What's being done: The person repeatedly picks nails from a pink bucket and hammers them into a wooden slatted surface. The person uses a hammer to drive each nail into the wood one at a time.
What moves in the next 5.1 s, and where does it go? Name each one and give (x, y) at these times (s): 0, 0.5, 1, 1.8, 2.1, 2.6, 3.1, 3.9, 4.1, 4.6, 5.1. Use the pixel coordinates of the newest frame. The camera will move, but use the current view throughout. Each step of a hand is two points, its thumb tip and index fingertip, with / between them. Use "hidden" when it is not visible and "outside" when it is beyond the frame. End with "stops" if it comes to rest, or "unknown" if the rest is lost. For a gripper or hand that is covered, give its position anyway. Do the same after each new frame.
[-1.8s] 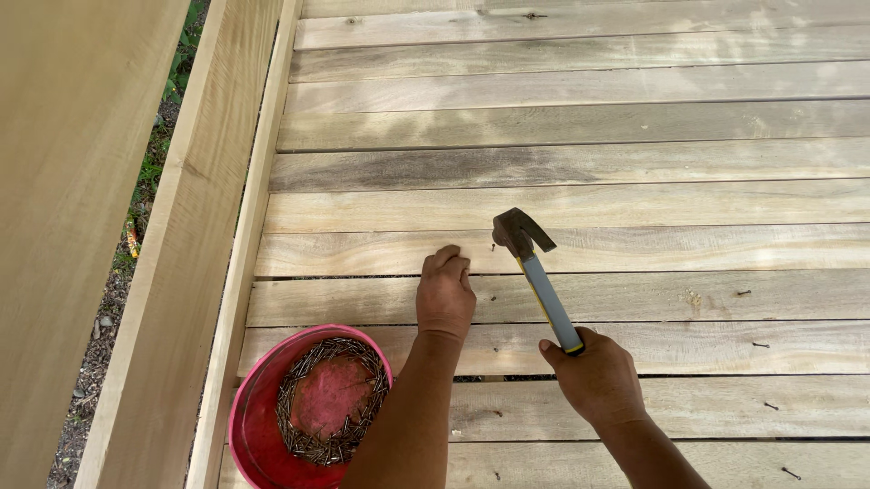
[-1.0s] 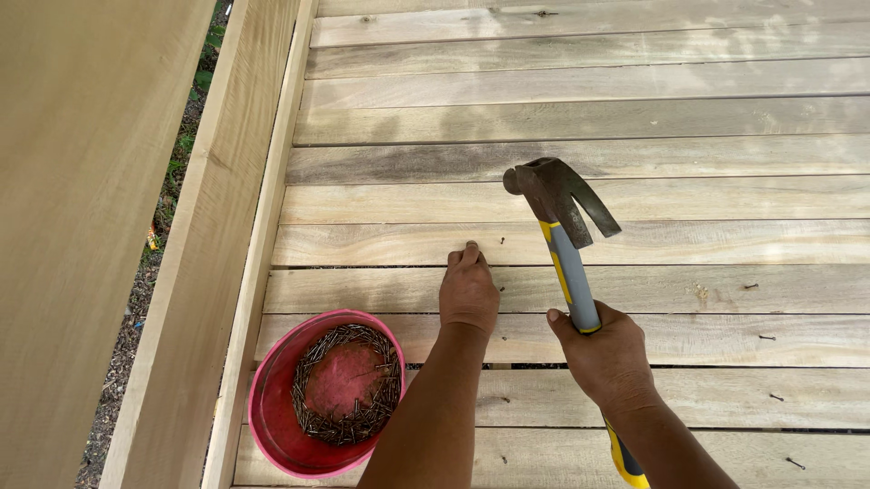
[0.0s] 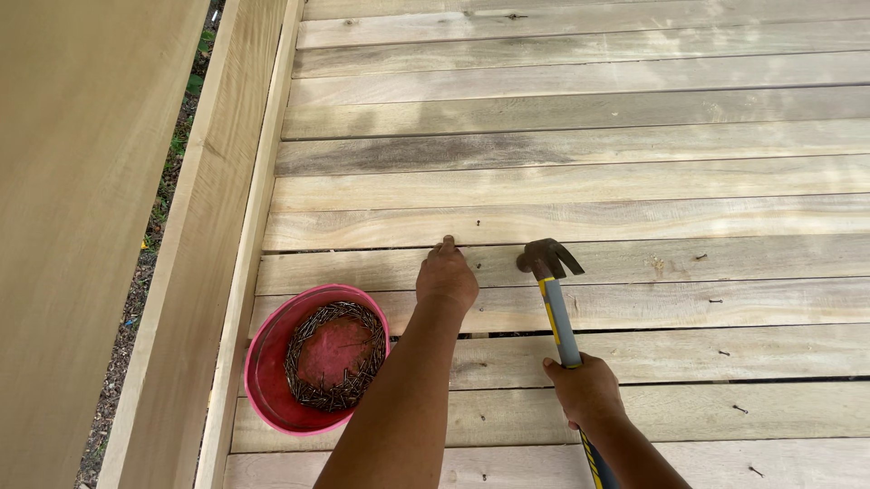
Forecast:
claw hammer with gray and yellow handle: (567, 348) (574, 401) (573, 439) outside outside outside outside outside outside outside outside
pink bucket of nails: (317, 360) (318, 353) (354, 354) (361, 371) (369, 391) (397, 390) (631, 389) outside outside outside outside
left hand: (457, 273)/(453, 251) (414, 335)/(356, 299) (406, 377)/(411, 372) (400, 409)/(403, 404) (406, 427)/(411, 422) (432, 429)/(439, 422) (646, 441)/(650, 433) outside (834, 478)/(802, 432) outside/(778, 449) outside/(766, 468)
right hand: (544, 359)/(557, 380) (546, 414)/(565, 439) (547, 454)/(566, 479) outside outside outside outside outside outside outside outside

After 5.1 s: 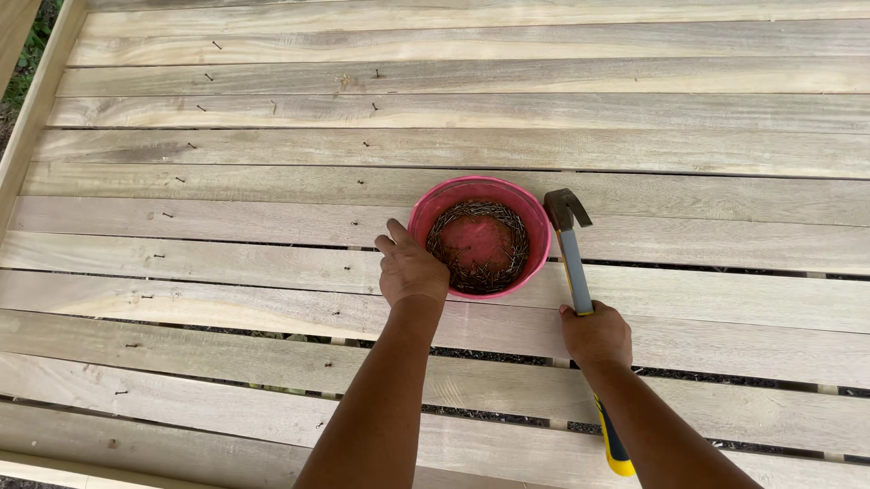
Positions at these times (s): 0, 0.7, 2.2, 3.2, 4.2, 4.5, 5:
claw hammer with gray and yellow handle: (583, 310) (581, 309) (579, 317) (580, 316) (585, 311) (590, 309) (593, 359)
pink bucket of nails: (478, 238) (472, 231) (449, 208) (466, 216) (485, 247) stops
left hand: (429, 269)/(393, 229) (426, 227)/(410, 197) (475, 235)/(488, 191) (506, 228)/(512, 215) (512, 256)/(520, 248) (501, 252)/(510, 241) (509, 257)/(509, 249)
right hand: (562, 308)/(574, 320) (565, 309)/(573, 317) (565, 314)/(570, 326) (565, 311)/(572, 327) (565, 309)/(577, 321) (562, 311)/(578, 329) (561, 358)/(572, 381)

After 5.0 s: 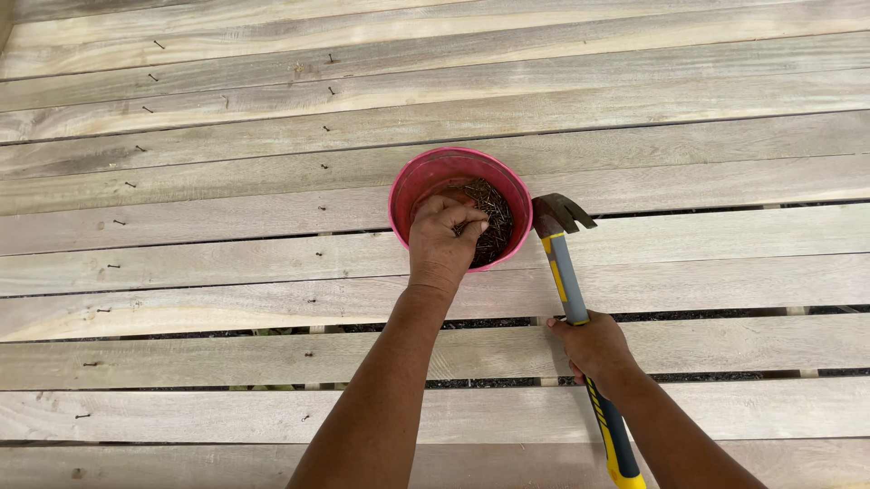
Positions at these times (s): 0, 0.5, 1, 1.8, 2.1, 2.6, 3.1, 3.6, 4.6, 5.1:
claw hammer with gray and yellow handle: (578, 318) (607, 392) (612, 445) (617, 465) (622, 476) outside outside outside (627, 425) (628, 413)
small metal nail: (485, 223) (535, 358) (557, 451) (559, 414) stops
left hand: (484, 223)/(482, 215) (527, 338)/(528, 337) (548, 434)/(548, 428) (549, 386)/(547, 384) (548, 391)/(545, 386) (549, 392)/(545, 394) (531, 390)/(529, 389) (512, 386)/(512, 392) (497, 332)/(490, 306) (510, 264)/(487, 245)
right hand: (547, 321)/(561, 343) (579, 400)/(592, 409) (583, 452)/(595, 454) (588, 477)/(602, 469) (590, 486)/(603, 482) outside outside outside (598, 426)/(613, 434) (609, 414)/(620, 418)

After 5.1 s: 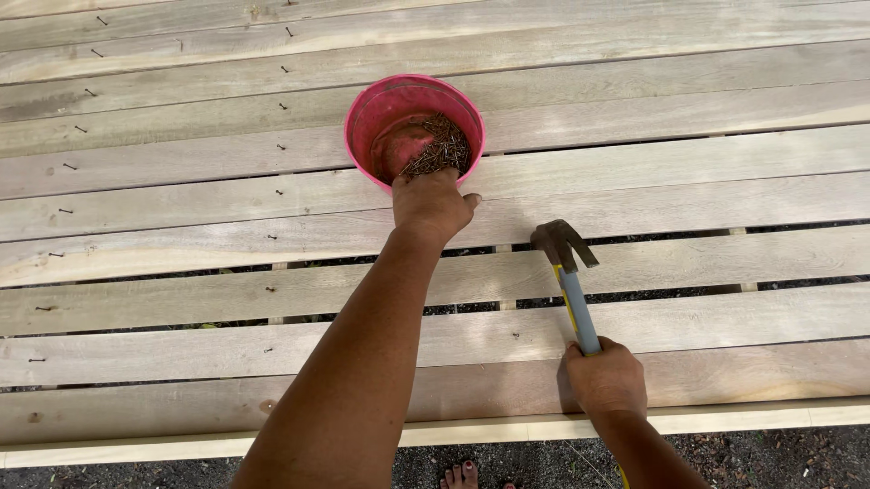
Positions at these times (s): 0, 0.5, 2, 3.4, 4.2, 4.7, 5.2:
claw hammer with gray and yellow handle: (589, 342) (583, 350) (579, 338) (599, 357) (601, 438) (601, 482) (607, 463)
pink bucket of nails: (413, 134) (427, 186) (441, 197) stops
small metal nail: hidden hidden (460, 214) (503, 372) (519, 392) stops
left hand: (472, 199)/(451, 184) (460, 208)/(472, 182) (448, 208)/(457, 199) (499, 366)/(499, 365) (514, 380)/(513, 376) (515, 380)/(511, 378) (482, 365)/(483, 361)
right hand: (570, 343)/(582, 349) (566, 348)/(573, 355) (564, 341)/(575, 342) (566, 364)/(578, 385) (571, 449)/(583, 467) outside/(589, 482) (578, 484)/(597, 485)

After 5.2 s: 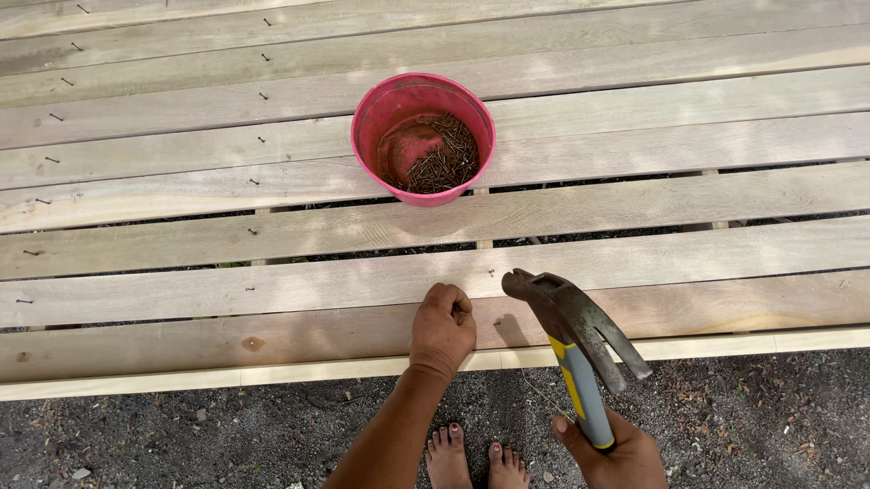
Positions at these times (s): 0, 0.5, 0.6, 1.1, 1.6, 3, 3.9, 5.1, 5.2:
claw hammer with gray and yellow handle: (590, 410) (584, 416) (590, 424) (567, 427) (579, 279) (574, 241) (570, 244) (571, 236) (572, 236)
pink bucket of nails: (423, 139) (423, 139) (423, 139) (423, 139) (423, 139) (427, 167) (401, 156) (360, 95) (360, 95)
left hand: (467, 315)/(468, 310) (463, 317)/(462, 311) (461, 317)/(462, 312) (459, 309)/(460, 310) (458, 304)/(464, 292) (431, 172)/(443, 176) (408, 147)/(408, 139) (355, 128)/(363, 118) (360, 134)/(368, 128)
right hand: (561, 429)/(580, 432) (552, 428)/(566, 428) (545, 428)/(559, 432) (535, 427)/(552, 410) (552, 281)/(562, 301) (550, 243)/(562, 263) (545, 246)/(558, 266) (543, 238)/(559, 260) (543, 238)/(558, 262)

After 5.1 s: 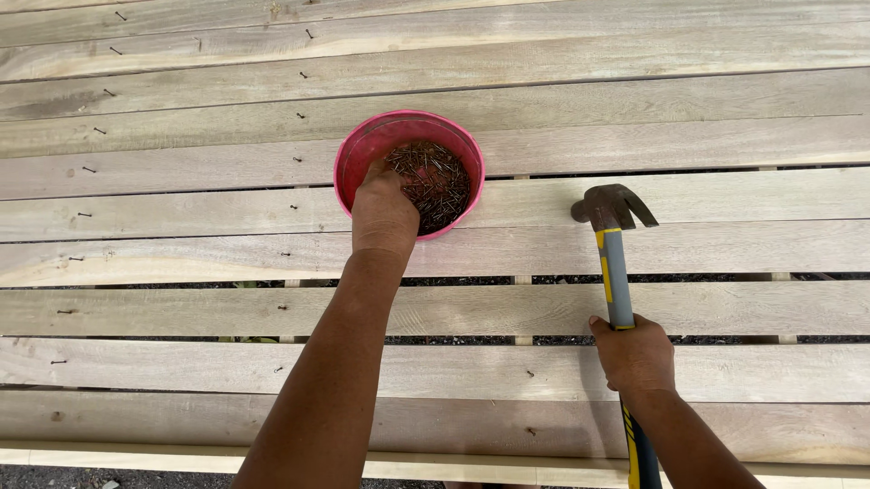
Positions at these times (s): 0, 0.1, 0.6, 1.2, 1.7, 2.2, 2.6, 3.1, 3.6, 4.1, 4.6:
claw hammer with gray and yellow handle: (621, 322) (622, 322) (622, 319) (632, 334) (628, 391) (611, 415) (596, 413) (594, 407) (597, 405) (615, 309) (610, 310)
small metal nail: hidden hidden (433, 193) (519, 294) (521, 303) (524, 307) (520, 305) (522, 307) stops
left hand: (396, 194)/(406, 181) (401, 198)/(410, 190) (432, 193)/(421, 183) (519, 292)/(521, 292) (519, 302)/(520, 301) (521, 309)/(521, 309) (515, 307)/(516, 301) (498, 298)/(499, 297) (442, 197)/(444, 171) (444, 193)/(454, 175) (450, 199)/(458, 200)
right hand: (590, 321)/(605, 344) (589, 321)/(604, 345) (588, 320)/(604, 347) (597, 339)/(612, 363) (597, 396)/(612, 415) (588, 430)/(601, 428) (575, 425)/(589, 425) (577, 419)/(590, 418) (572, 416)/(591, 418) (581, 310)/(601, 325) (584, 310)/(598, 324)

